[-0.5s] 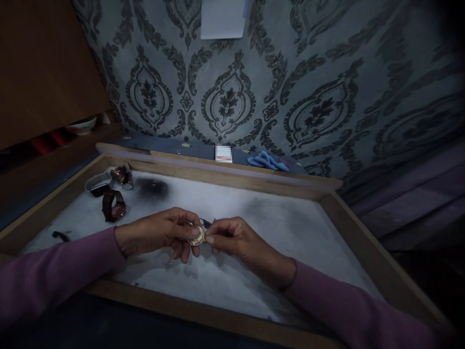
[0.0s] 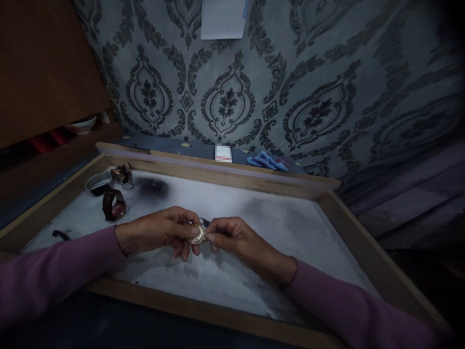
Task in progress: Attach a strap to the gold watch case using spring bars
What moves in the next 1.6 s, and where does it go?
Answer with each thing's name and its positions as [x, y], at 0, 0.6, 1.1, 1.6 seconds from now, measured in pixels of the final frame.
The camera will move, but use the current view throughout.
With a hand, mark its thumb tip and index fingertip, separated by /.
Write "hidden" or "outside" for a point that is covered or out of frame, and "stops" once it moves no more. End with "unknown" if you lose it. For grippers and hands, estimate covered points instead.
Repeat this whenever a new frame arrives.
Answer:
right hand: [203, 235]/[206, 244] [205, 230]/[208, 239] [212, 284]/[207, 281] [218, 275]/[215, 284]

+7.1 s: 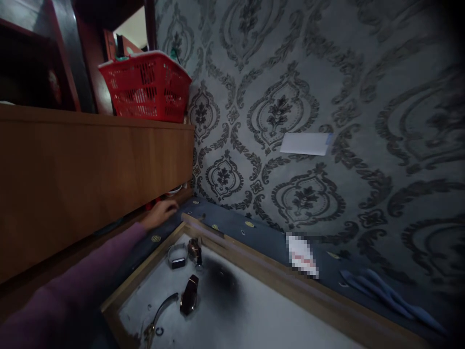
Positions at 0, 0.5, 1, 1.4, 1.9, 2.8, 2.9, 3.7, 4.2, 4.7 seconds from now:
brown watch strap: hidden hidden [270, 308] outside outside outside outside outside outside outside
left hand: [179, 215]/[182, 214] [219, 214]/[219, 211] [272, 287]/[264, 269] outside outside outside outside outside outside outside

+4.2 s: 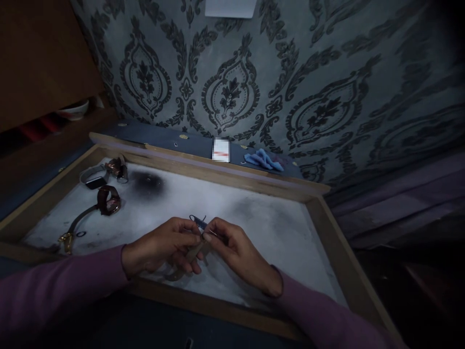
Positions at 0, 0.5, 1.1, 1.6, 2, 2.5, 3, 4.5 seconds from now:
left hand: [208, 239]/[203, 241] [208, 236]/[200, 239] [209, 233]/[202, 240] stops

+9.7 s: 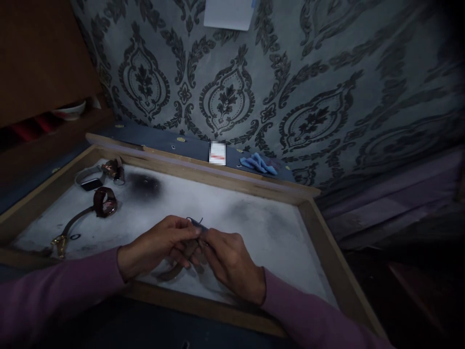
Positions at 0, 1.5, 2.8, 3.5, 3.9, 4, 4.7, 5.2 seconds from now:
brown watch strap: [185, 258] [182, 259] [184, 253] [185, 256] [179, 260] [179, 260] [178, 258] [188, 239]
left hand: [206, 228]/[201, 240] [205, 241]/[198, 241] [200, 242]/[198, 237] [205, 246]/[201, 241] [200, 241]/[197, 237] [200, 240]/[197, 236] [204, 241]/[197, 238] [206, 241]/[199, 239]
right hand: [203, 242]/[201, 254] [194, 242]/[201, 247] [195, 240]/[199, 245] [204, 243]/[202, 249] [203, 240]/[199, 247] stops

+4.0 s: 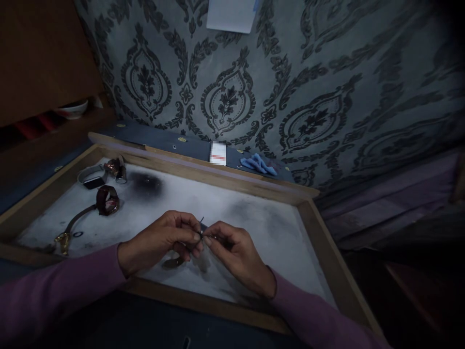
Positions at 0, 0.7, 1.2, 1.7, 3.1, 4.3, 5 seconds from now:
brown watch strap: [182, 257] [181, 255] [191, 237] [181, 259] [192, 236] [190, 242] [188, 240]

